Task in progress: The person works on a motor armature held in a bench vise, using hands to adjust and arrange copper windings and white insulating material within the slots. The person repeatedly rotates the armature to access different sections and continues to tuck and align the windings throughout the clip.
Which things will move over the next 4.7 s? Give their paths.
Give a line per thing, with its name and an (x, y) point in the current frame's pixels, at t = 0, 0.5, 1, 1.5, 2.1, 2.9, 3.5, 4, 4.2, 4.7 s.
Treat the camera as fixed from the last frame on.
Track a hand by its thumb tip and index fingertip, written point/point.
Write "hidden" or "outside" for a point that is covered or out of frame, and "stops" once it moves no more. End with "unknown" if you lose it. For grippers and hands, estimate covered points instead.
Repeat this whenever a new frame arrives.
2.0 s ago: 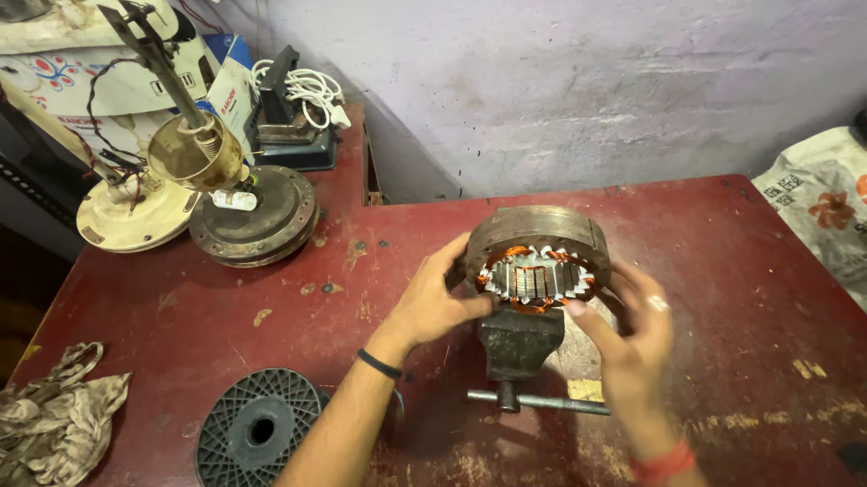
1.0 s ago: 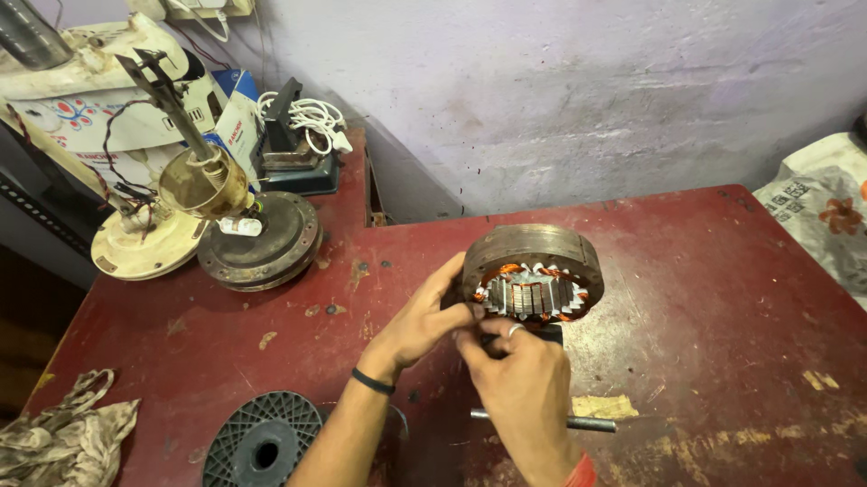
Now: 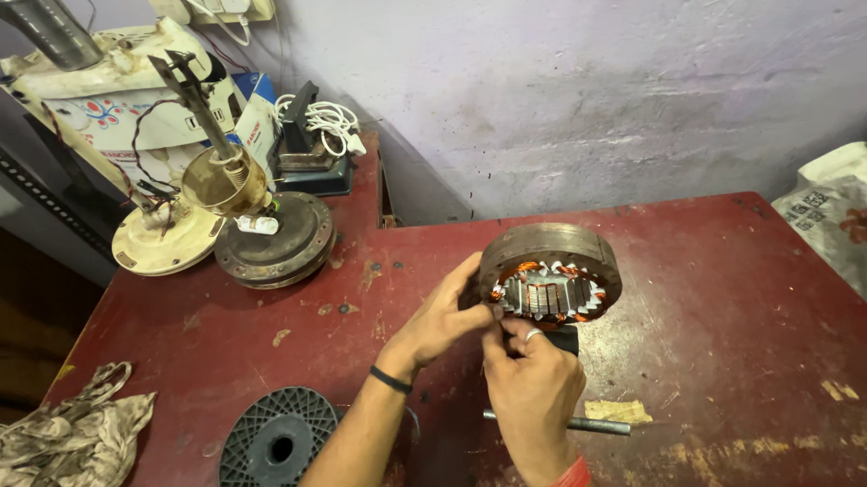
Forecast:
black plastic wire spool: (279, 446) (279, 446) (279, 446) (279, 446) (279, 446) (279, 446) (279, 446) (279, 446) (301, 434) (334, 376)
left hand: (496, 315)/(509, 259) (508, 327)/(510, 259) (515, 332)/(513, 260) (512, 332)/(510, 259) (509, 328)/(509, 256) (509, 329)/(508, 260) (515, 325)/(509, 253) (331, 486)/(302, 380) (287, 446)/(293, 385) (303, 388)/(326, 328)
right hand: (488, 328)/(500, 326) (520, 396)/(522, 405) (604, 334)/(598, 337) (565, 314)/(564, 300) (518, 301)/(543, 274) (525, 314)/(531, 310) (585, 486)/(589, 478) (475, 463)/(462, 428) outside/(354, 442) (428, 481)/(390, 409)

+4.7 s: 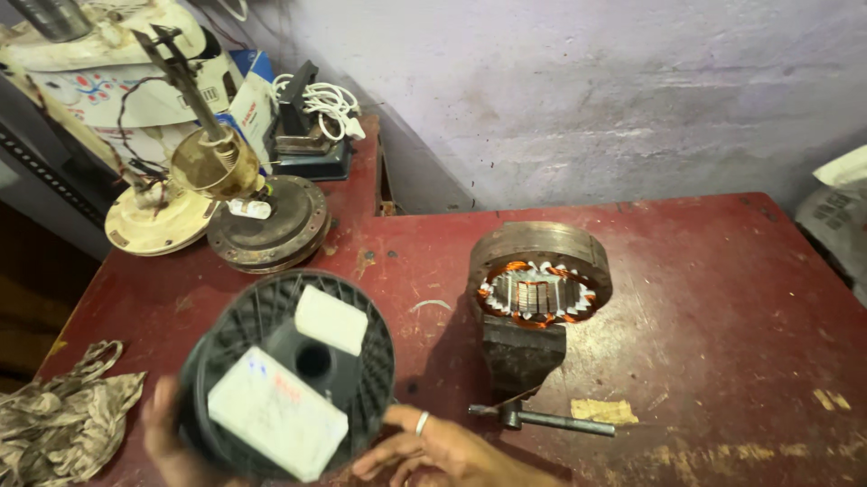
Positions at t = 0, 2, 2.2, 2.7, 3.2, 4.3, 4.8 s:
black plastic wire spool: (287, 379) (245, 421) stops
thin copper wire strand: hidden hidden hidden hidden (430, 409) (415, 402) (440, 385)
left hand: (273, 382)/(305, 319) (429, 373)/(404, 243) (498, 335)/(482, 224) (495, 319)/(496, 248) stops
right hand: (397, 481)/(366, 405) outside/(729, 483) (573, 406)/(581, 383) (501, 345)/(513, 327) (577, 345)/(576, 346) (512, 291)/(521, 279) (551, 330)/(554, 328)

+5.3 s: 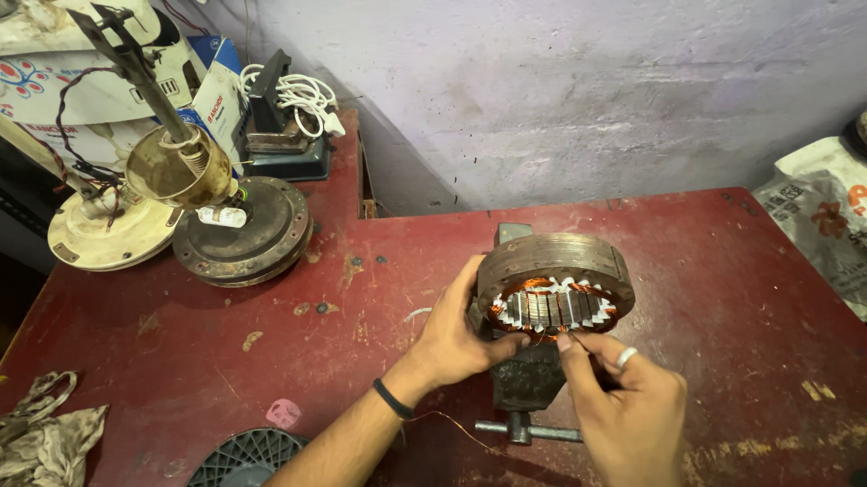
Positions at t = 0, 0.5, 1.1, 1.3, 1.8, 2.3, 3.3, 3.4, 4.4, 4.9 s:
thin copper wire strand: (454, 422) (459, 404) (456, 398) (455, 396) (452, 392) (445, 396) (507, 360) (502, 364) (459, 417) (459, 419)
left hand: (526, 344)/(519, 266) (529, 346)/(521, 268) (523, 342)/(519, 267) (523, 343)/(518, 268) (465, 283)/(517, 264) (494, 216)/(513, 273) (470, 245)/(506, 267) (464, 256)/(505, 270) (531, 336)/(528, 275) (528, 330)/(512, 265)
right hand: (570, 344)/(568, 339) (544, 301)/(540, 298) (527, 326)/(539, 327) (530, 330)/(533, 330) (529, 308)/(529, 307) (524, 308)/(528, 317) (499, 374)/(514, 355) (496, 377)/(510, 357) (567, 341)/(610, 269) (537, 328)/(555, 287)

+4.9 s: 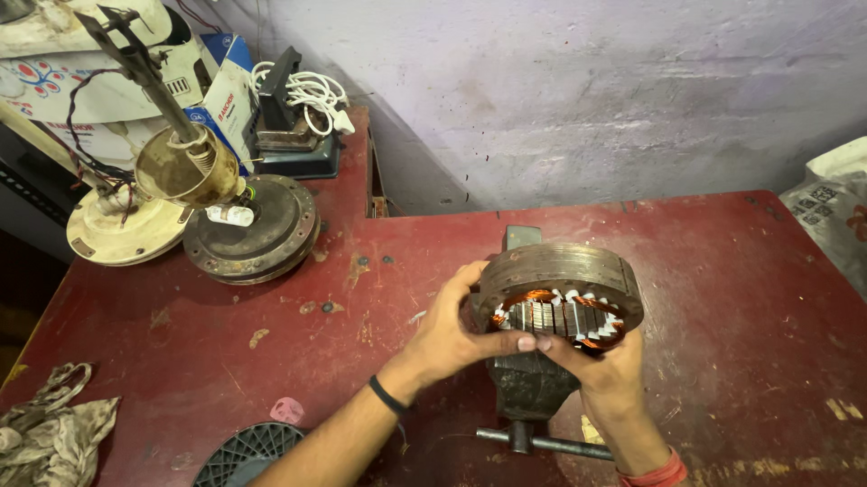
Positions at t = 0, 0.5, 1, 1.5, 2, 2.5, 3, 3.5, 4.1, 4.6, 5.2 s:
motor stator with copper windings: (558, 295) (560, 299) (558, 296) (562, 296) (557, 296) (548, 284) (542, 281) (544, 285) (549, 287) (536, 282) (545, 284)
thin copper wire strand: (454, 436) (448, 428) (458, 432) (468, 445) (444, 428) (402, 423) (404, 422) (403, 428) (398, 415) stops
left hand: (530, 344)/(516, 274) (530, 364)/(527, 282) (523, 353)/(523, 291) (533, 357)/(521, 265) (467, 347)/(444, 282) (559, 392)/(512, 369) (561, 373)/(530, 393) (563, 378)/(541, 380) (537, 351)/(521, 367) (532, 334)/(520, 366) (531, 334)/(516, 354)
right hand: (541, 340)/(561, 298) (609, 355)/(641, 316) (537, 370)/(544, 343) (537, 357)/(548, 320) (582, 378)/(598, 329) (585, 257)/(571, 261) (556, 261)/(552, 263) (552, 271)/(545, 274) (549, 296)/(553, 290) (544, 259)/(534, 256) (548, 241)/(531, 260)

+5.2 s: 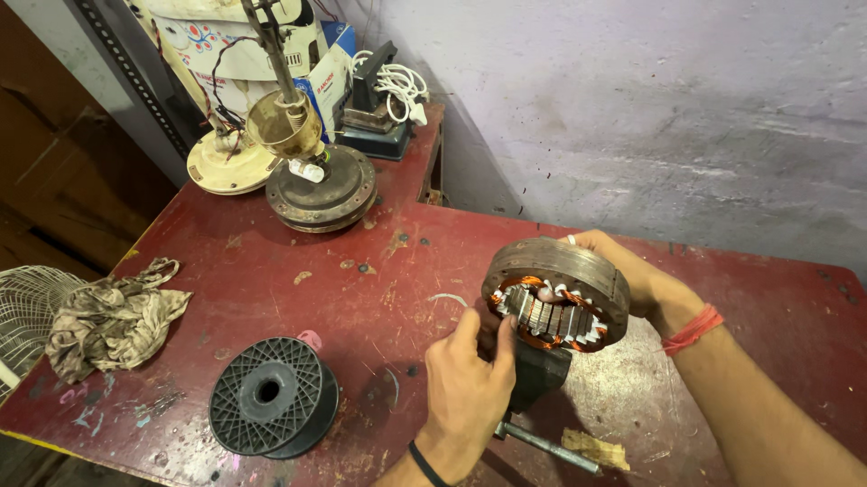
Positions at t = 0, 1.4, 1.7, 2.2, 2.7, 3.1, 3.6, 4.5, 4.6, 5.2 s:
thin copper wire strand: (382, 357) (375, 360) (375, 363) (373, 368) (374, 369) (374, 370) (379, 372) (400, 401) (399, 400) (391, 394)
left hand: (511, 320)/(495, 335) (510, 357)/(511, 339) (505, 360)/(510, 342) (492, 357)/(499, 342) (479, 371)/(486, 357) (517, 364)/(499, 343) (490, 356)/(522, 323) (522, 349)/(502, 342) (515, 339)/(490, 337) (523, 349)/(492, 342)
right hand: (565, 253)/(547, 268) (551, 286)/(552, 293) (551, 283)/(560, 295) (550, 290)/(552, 298) (549, 292)/(553, 299) (549, 298)/(546, 297) (552, 300)/(550, 299) (557, 273)/(529, 253) (556, 274)/(529, 250) (544, 297)/(525, 265)

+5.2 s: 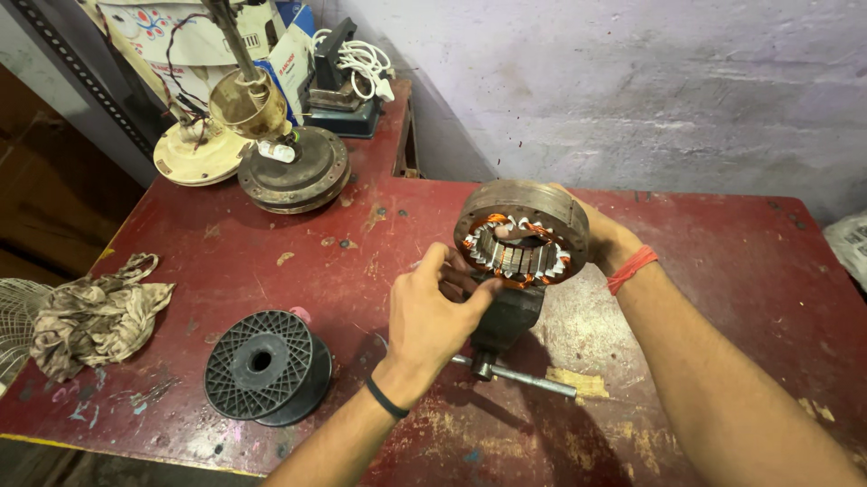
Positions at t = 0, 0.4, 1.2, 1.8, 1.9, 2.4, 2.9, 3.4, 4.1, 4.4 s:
thin copper wire strand: (371, 335) (371, 335) (366, 331) (368, 328) (368, 328) (364, 324) (363, 326) (386, 330) (419, 337) (410, 326)
left hand: (489, 279)/(461, 276) (464, 282)/(458, 277) (475, 282)/(472, 277) (468, 287)/(469, 279) (468, 288)/(469, 278) (474, 299)/(494, 267) (473, 301)/(493, 265) (483, 299)/(478, 267) (451, 258)/(491, 201) (445, 262)/(487, 203)
right hand: (506, 233)/(488, 208) (506, 235)/(490, 210) (523, 233)/(500, 214) (518, 223)/(499, 213) (517, 224)/(498, 214) (516, 232)/(499, 214) (514, 234)/(507, 227) (542, 205)/(531, 205) (472, 304)/(482, 308) (456, 284)/(477, 288)

